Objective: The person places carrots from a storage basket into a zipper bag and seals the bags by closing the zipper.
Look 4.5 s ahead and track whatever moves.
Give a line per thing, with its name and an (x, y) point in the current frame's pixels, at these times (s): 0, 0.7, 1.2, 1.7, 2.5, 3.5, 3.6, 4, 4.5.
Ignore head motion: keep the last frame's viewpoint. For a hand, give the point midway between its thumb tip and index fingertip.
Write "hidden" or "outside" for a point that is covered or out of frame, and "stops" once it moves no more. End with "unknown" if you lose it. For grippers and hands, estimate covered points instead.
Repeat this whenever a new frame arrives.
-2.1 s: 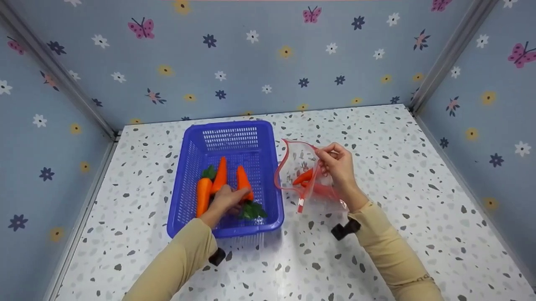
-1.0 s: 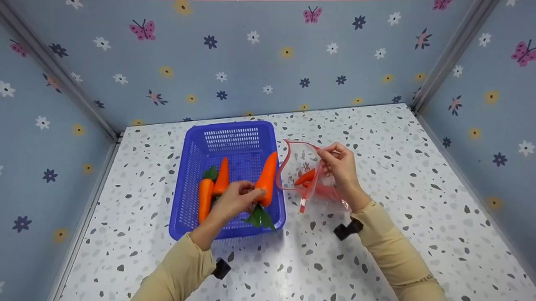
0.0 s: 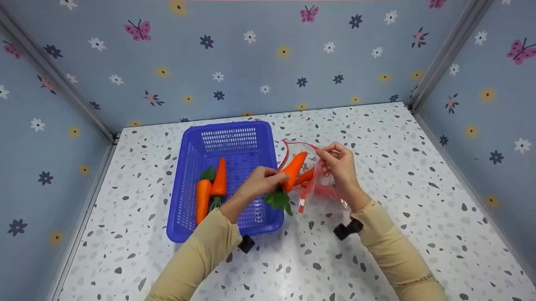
orange toy carrot with broad leaves: (292, 172) (300, 162) (305, 171) stops
left hand: (280, 176) (289, 162) (294, 156) (278, 151) (237, 143) (213, 159) (214, 161) (218, 166) (225, 172)

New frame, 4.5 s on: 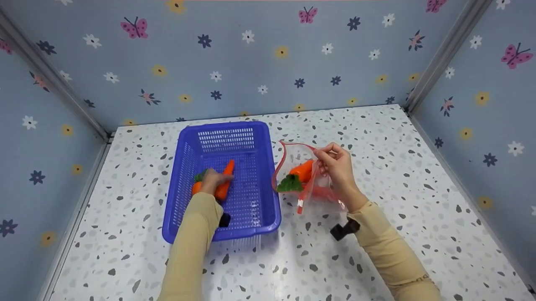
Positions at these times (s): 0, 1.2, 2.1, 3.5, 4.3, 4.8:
orange toy carrot with thin stalks: (225, 181) (232, 170) (253, 166) (296, 172) (306, 170) (311, 165)
left hand: (221, 173) (226, 165) (248, 163) (288, 169) (298, 168) (287, 162)

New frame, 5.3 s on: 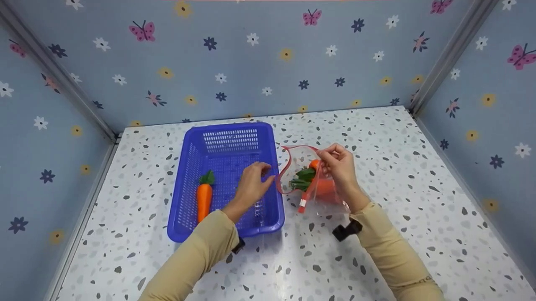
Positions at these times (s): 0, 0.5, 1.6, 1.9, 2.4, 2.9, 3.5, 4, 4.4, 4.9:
orange toy carrot with short leaves: (204, 202) (204, 202) (205, 205) (207, 205) (209, 203) (209, 196) (210, 184) (215, 176) (226, 171) (246, 171)
left hand: (267, 169) (236, 174) (203, 182) (203, 186) (204, 191) (204, 187) (202, 177) (208, 169) (220, 165) (240, 166)

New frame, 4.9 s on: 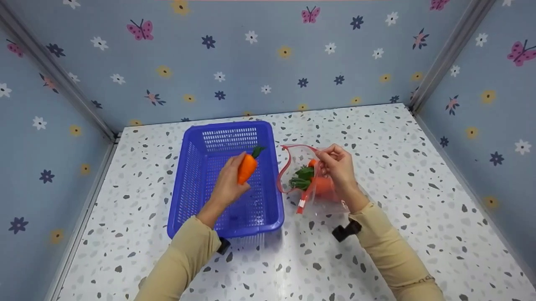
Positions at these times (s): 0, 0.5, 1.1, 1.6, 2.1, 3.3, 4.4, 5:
orange toy carrot with short leaves: (245, 170) (267, 174) (287, 177) (296, 173) (304, 171) (303, 176) (303, 176) hidden
left hand: (240, 164) (261, 168) (280, 171) (293, 171) (297, 169) (296, 156) (288, 153) (279, 138)
right hand: (312, 149) (312, 150) (313, 150) (313, 149) (313, 149) (319, 145) (323, 139) (321, 137)

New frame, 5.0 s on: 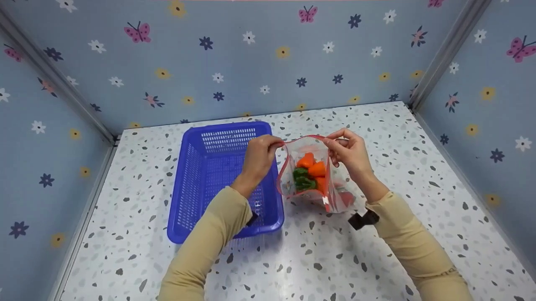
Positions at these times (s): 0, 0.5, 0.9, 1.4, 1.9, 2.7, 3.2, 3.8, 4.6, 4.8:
clear zipper bag with red seal: (314, 174) (308, 172) (302, 170) (301, 171) (300, 171) (303, 167) (310, 167) (313, 171) (317, 176) (319, 176)
left hand: (277, 139) (269, 132) (266, 132) (266, 133) (264, 134) (252, 134) (245, 133) (267, 129) (319, 139) (321, 141)
right hand: (320, 137) (318, 155) (316, 183) (312, 204) (312, 201) (332, 173) (340, 150) (334, 143) (326, 143) (326, 143)

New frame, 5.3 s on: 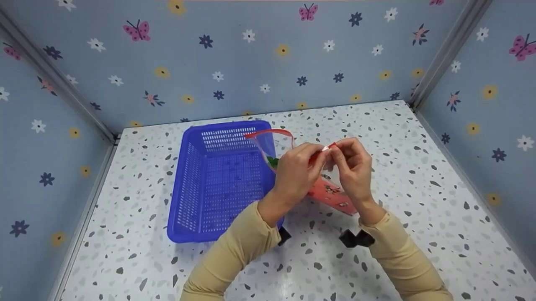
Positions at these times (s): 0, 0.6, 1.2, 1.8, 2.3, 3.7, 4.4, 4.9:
clear zipper bag with red seal: (319, 176) (320, 176) (323, 174) (329, 173) (333, 181) (336, 177) (332, 168) (334, 177)
left hand: (321, 147) (319, 148) (308, 147) (286, 154) (271, 159) (257, 149) (238, 145) (229, 142)
right hand: (326, 145) (332, 142) (346, 133) (367, 128) (387, 129) (395, 128) (375, 124) (356, 135)

